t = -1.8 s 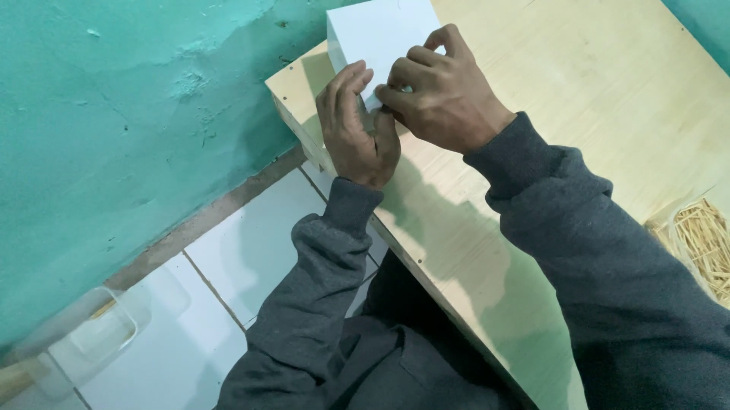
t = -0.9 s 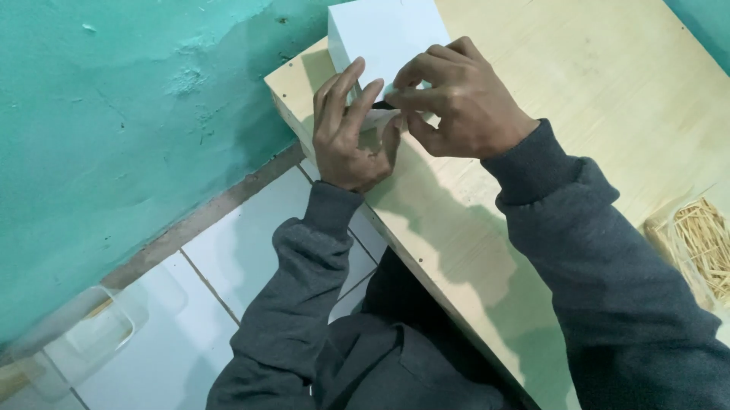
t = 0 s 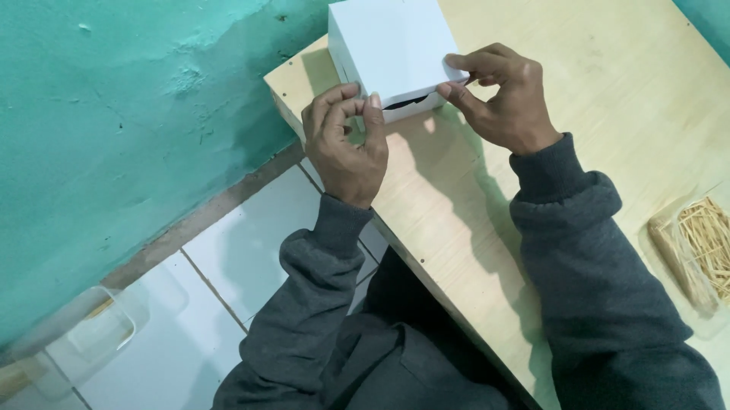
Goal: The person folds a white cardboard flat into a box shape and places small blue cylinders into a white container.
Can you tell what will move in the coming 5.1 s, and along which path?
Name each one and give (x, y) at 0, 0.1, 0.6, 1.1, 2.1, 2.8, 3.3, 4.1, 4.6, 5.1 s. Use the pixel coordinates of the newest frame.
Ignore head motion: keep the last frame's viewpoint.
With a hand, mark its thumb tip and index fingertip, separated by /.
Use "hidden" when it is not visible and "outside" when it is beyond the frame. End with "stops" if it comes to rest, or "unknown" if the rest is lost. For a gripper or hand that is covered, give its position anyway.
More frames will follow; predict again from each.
closed white cardboard box: (395, 55) (394, 55) (390, 53) (393, 52) (360, 36) (356, 32) (358, 31) (372, 65) stops
left hand: (373, 98)/(371, 114) (370, 102)/(371, 118) (373, 107)/(369, 108) (369, 105)/(372, 93) (335, 52)/(293, 23) (337, 55)/(293, 28) (339, 56)/(296, 33) (520, 160)/(461, 112) (704, 284)/(713, 232) (681, 253)/(691, 262)
right hand: (437, 87)/(450, 60) (440, 85)/(450, 59) (403, 93)/(404, 89) (428, 96)/(454, 48) (365, 85)/(440, 24) (362, 85)/(436, 31) (376, 123)/(411, 68) (509, 182)/(555, 134) (673, 293)/(727, 268) (710, 311)/(722, 310)

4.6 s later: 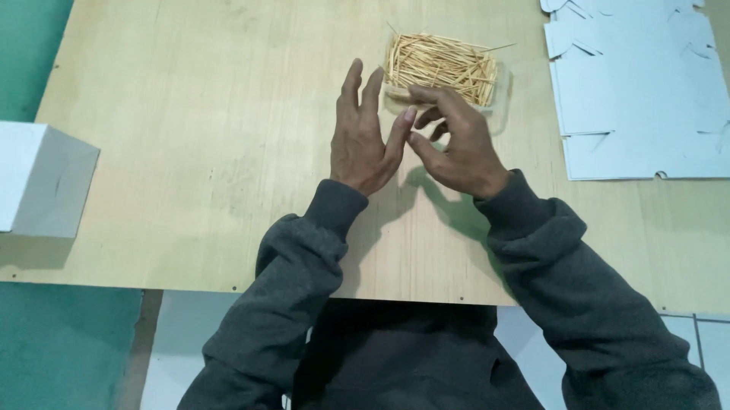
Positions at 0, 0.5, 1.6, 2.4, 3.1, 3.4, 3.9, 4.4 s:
clear plastic tub of toothpicks: (443, 74) (443, 73) (442, 1) stops
white die-cut cardboard box blank: (639, 80) (639, 80) (639, 80) (639, 80) (639, 80) (639, 80) (649, 75) (657, 77)
left hand: (413, 111)/(380, 71) (415, 93)/(423, 93) (415, 32)/(429, 25) (487, 98)/(480, 77) (624, 193)/(618, 138) (633, 185)/(620, 141) (645, 184)/(605, 158) (632, 169)/(606, 173)
right hand: (413, 133)/(410, 87) (478, 110)/(480, 103) (482, 31)/(481, 18) (509, 85)/(518, 50) (680, 136)/(705, 113) (685, 148)/(703, 134) (680, 156)/(698, 140) (711, 152)/(722, 140)

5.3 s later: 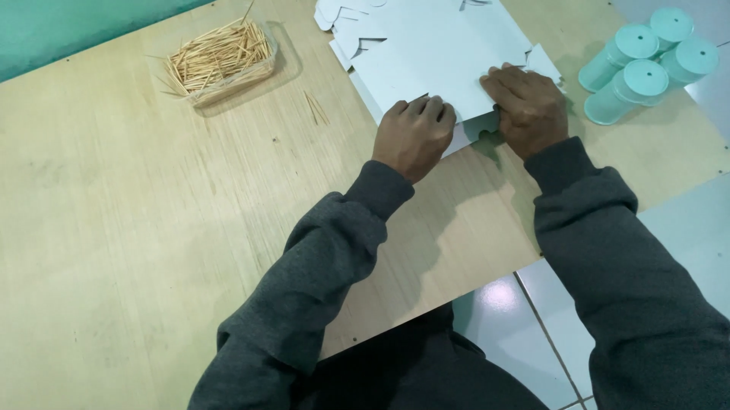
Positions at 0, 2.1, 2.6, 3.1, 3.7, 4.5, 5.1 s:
white die-cut cardboard box blank: (431, 48) (552, 29) (506, 18) (314, 120) (238, 240) (192, 260) (204, 222)
left hand: (437, 109)/(440, 115) (472, 62)/(437, 34) (355, 80)/(336, 66) (146, 225)/(156, 216) (81, 330)/(94, 315) (219, 365)/(195, 289) (224, 253)/(232, 247)

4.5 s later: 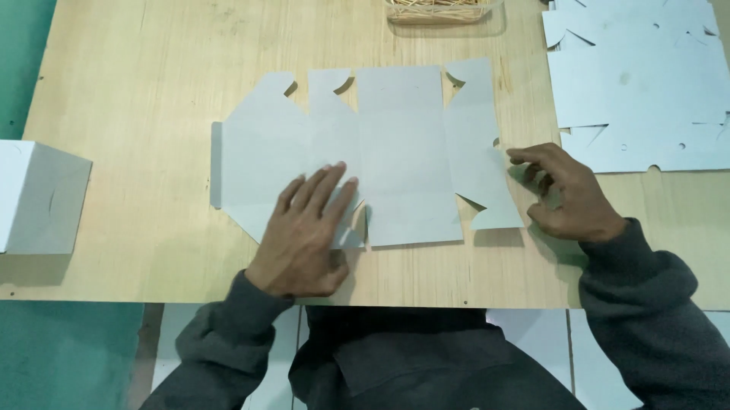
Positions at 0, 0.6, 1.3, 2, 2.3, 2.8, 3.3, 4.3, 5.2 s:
white die-cut cardboard box blank: (371, 156) (379, 129) (389, 129) (394, 132) (395, 130) (395, 132) (398, 127) (395, 131) (394, 133)
left hand: (339, 260)/(358, 184) (377, 165)/(379, 163) (396, 166)/(372, 179) (399, 173)/(376, 186) (411, 183)/(389, 191) (422, 184)/(429, 187) (421, 176)/(430, 168) (426, 183)/(440, 170) (449, 176)/(442, 190)
right hand: (539, 203)/(513, 150) (513, 183)/(498, 157) (481, 170)/(490, 156) (479, 179)/(481, 166) (479, 200)/(475, 182) (482, 184)/(471, 172) (478, 177)/(473, 178) (469, 171)/(466, 168) (487, 176)/(480, 177)

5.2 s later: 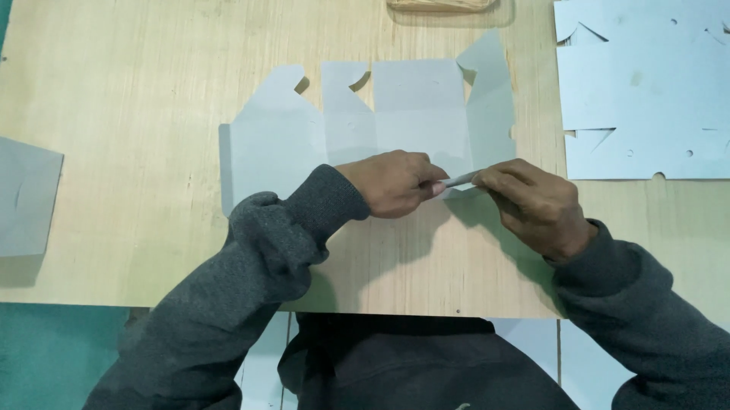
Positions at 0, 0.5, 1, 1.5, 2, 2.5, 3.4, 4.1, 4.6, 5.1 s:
white die-cut cardboard box blank: (388, 132) (389, 133) (390, 131) (387, 147) (389, 148) (389, 146) (405, 122) (435, 216) (447, 230) (444, 133)
left hand: (444, 180)/(437, 193) (443, 183)/(452, 180) (424, 198)/(430, 172) (323, 266)/(360, 205) (414, 211)/(396, 215) (426, 195)/(420, 199) (444, 175)/(448, 174) (416, 158)/(382, 107) (346, 166)/(358, 122) (358, 179)/(347, 114)
right hand: (485, 181)/(477, 183) (490, 172)/(478, 175) (476, 181)/(464, 183) (476, 198)/(478, 167) (492, 185)/(474, 167) (485, 181)/(467, 174) (485, 188)/(467, 183) (509, 169)/(495, 172) (538, 127)/(500, 105) (487, 249)/(451, 228)

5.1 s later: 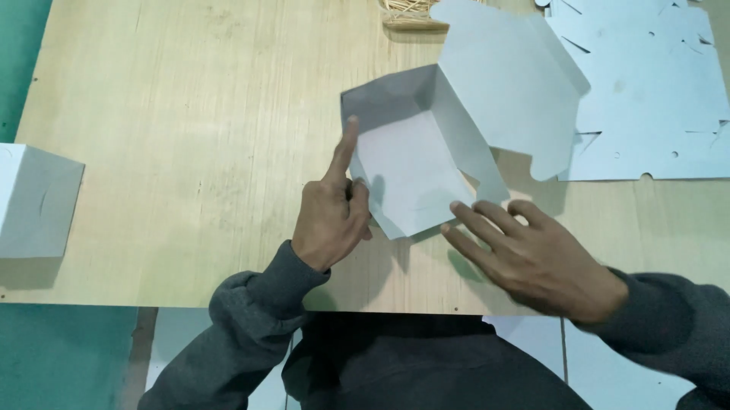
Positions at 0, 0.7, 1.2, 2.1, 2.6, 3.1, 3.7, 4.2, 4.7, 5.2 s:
white die-cut cardboard box blank: (439, 137) (418, 120) (415, 109) (404, 111) (410, 106) (406, 108) (413, 105) (416, 98) (427, 109) (434, 110)
left hand: (360, 180)/(349, 121) (352, 165)/(345, 172) (330, 156)/(338, 158) (335, 152)/(327, 156) (351, 156)/(339, 156) (346, 154)/(337, 156) (369, 158)/(358, 163) (384, 160)/(378, 164) (403, 154)/(377, 160) (396, 152)/(386, 160)
right hand: (484, 246)/(448, 226) (435, 175)/(445, 186) (434, 161)/(443, 167) (411, 154)/(415, 153) (400, 141)/(403, 144) (396, 163)/(413, 169) (388, 153)/(381, 155) (402, 149)/(369, 122) (464, 179)/(454, 168) (450, 150)/(452, 152)

